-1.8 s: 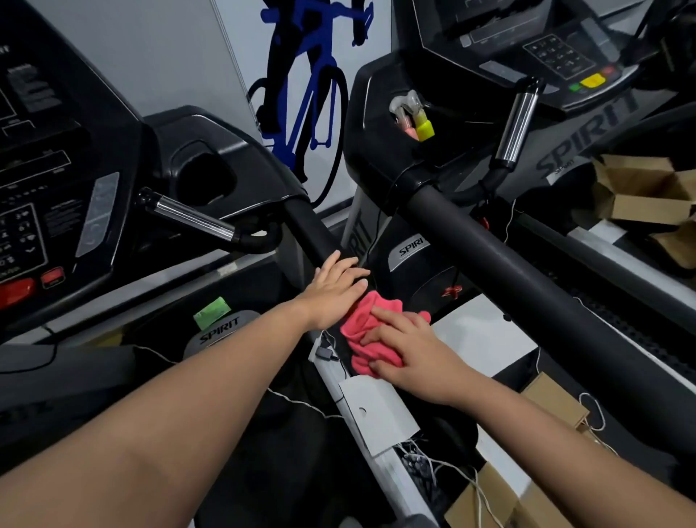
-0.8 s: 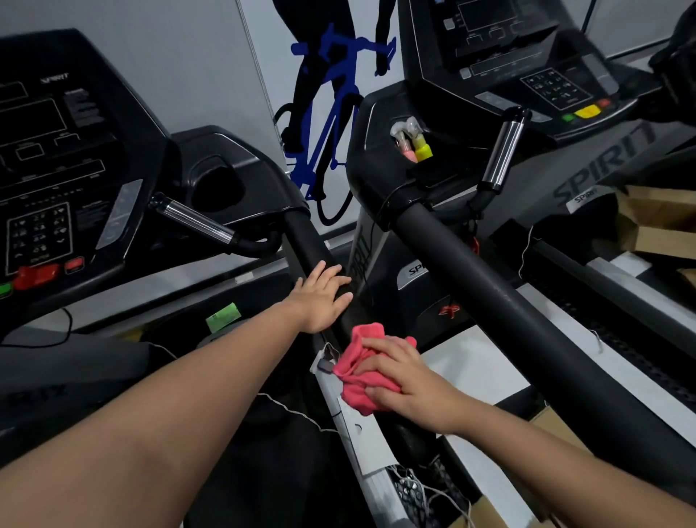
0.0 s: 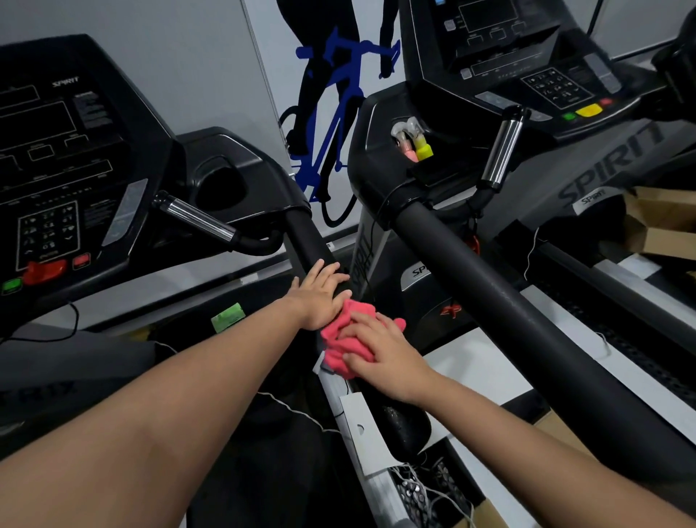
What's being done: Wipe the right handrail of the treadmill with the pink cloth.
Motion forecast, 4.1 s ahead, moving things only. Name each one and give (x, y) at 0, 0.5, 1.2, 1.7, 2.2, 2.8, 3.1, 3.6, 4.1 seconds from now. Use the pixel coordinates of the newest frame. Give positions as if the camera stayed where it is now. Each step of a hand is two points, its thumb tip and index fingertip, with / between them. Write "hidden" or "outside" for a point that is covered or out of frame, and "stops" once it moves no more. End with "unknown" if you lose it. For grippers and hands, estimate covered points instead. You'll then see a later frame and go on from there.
pink cloth: (350, 336) (351, 335) (371, 375) (362, 379) (385, 344) (381, 348) (374, 341) (372, 382) (390, 427)
left hand: (348, 290)/(345, 275) (348, 291)/(345, 275) (348, 291)/(346, 275) (348, 291)/(345, 275) (348, 290)/(345, 271) (367, 302)/(367, 292) (370, 305)/(373, 308) stops
right hand: (344, 353)/(335, 335) (342, 358)/(334, 336) (376, 396)/(355, 383) (366, 404)/(348, 396) (383, 339)/(370, 351) (379, 351)/(368, 338) (369, 340)/(378, 327) (372, 410)/(355, 383) (391, 475)/(387, 438)

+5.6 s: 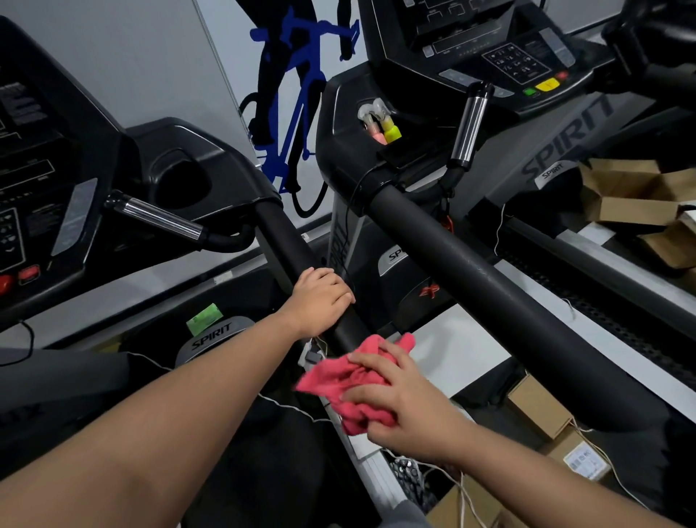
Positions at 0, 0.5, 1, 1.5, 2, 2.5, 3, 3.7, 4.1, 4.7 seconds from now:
pink cloth: (350, 383) (388, 356) (393, 444) (360, 351) (372, 367) (348, 376) (378, 392) (394, 354) (361, 343) (314, 264)
left hand: (346, 288)/(357, 298) (345, 286)/(356, 296) (347, 287)/(357, 298) (347, 286)/(357, 299) (346, 288)/(356, 301) (346, 290)/(356, 301) (346, 289)/(355, 299) (347, 291)/(356, 297) (345, 290)/(354, 292) (204, 256)/(199, 227)
right hand: (367, 424)/(341, 400) (394, 367)/(385, 354) (400, 376)/(377, 404) (343, 379)/(341, 343) (374, 437)/(373, 433) (388, 426)/(360, 402) (370, 462)/(365, 450) (372, 348)/(356, 326) (355, 352)/(355, 322) (283, 286)/(272, 253)

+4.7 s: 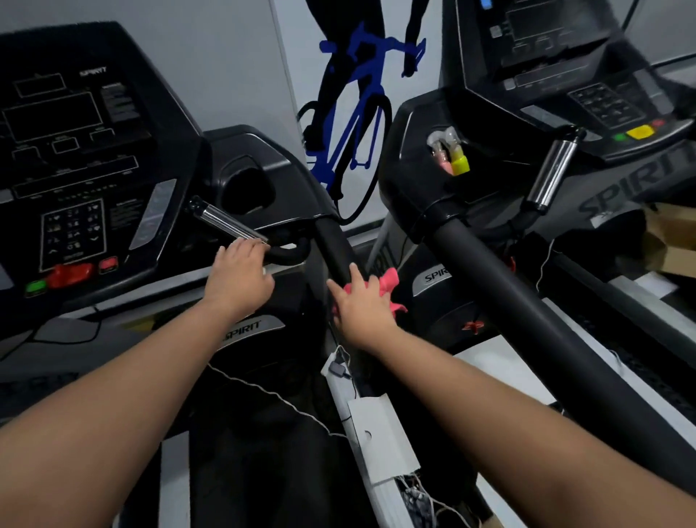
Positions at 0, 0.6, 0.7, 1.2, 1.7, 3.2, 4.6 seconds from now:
pink cloth: (372, 291) (365, 292) (361, 303) (363, 290) (331, 238) (350, 278) (290, 248)
left hand: (268, 269)/(266, 239) (263, 264)/(267, 228) (263, 261)/(269, 226) (268, 256)/(271, 228) (266, 243)/(286, 241) (265, 247)/(276, 242) (209, 196)/(202, 186)
right hand: (338, 309)/(331, 273) (362, 301)/(363, 282) (363, 316)/(362, 292) (347, 312)/(327, 273) (316, 249)/(334, 215) (340, 291)/(330, 276) (284, 245)/(282, 238)

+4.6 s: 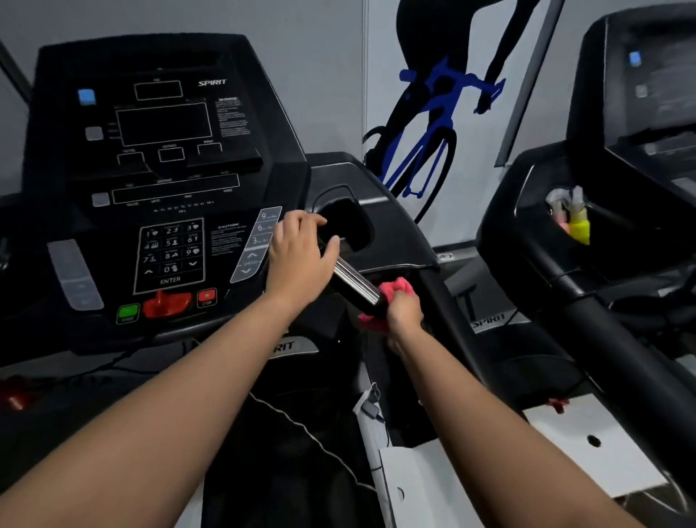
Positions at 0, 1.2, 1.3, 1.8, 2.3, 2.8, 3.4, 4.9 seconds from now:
pink cloth: (389, 298) (407, 301) (402, 280) (401, 368) (335, 248) (400, 309) (357, 387) (98, 304)
left hand: (333, 238)/(323, 224) (327, 235)/(330, 243) (326, 234)/(330, 244) (325, 235)/(327, 245) (317, 235)/(327, 243) (317, 232)/(329, 245) (320, 234)/(318, 226) (82, 248)/(77, 256)
right hand: (384, 295)/(381, 285) (413, 283)/(409, 285) (402, 285)/(410, 258) (407, 358)/(419, 346) (339, 262)/(338, 230) (403, 312)/(404, 315) (358, 357)/(354, 358) (103, 243)/(112, 256)

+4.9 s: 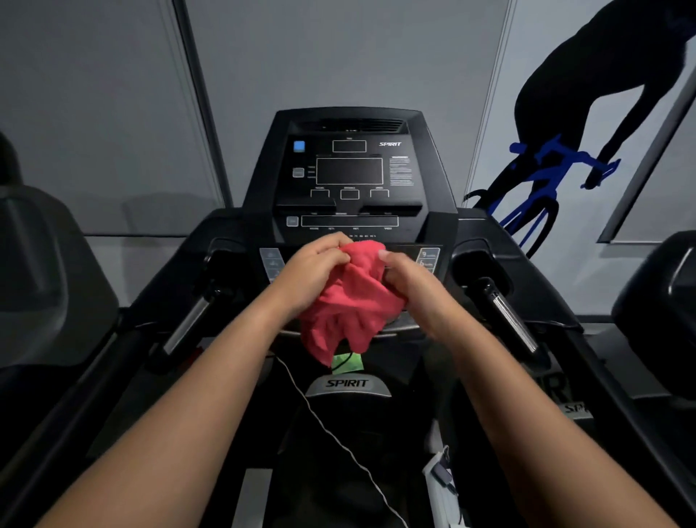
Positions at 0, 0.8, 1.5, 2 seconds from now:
pink cloth: (350, 299) (332, 238) (338, 235) (344, 272)
left hand: (349, 256)/(355, 261) (279, 213)/(290, 221) (305, 187)/(304, 181) (323, 241)/(315, 225)
right hand: (369, 254)/(357, 265) (363, 194)/(359, 192) (383, 188)/(378, 199) (366, 248)/(372, 238)

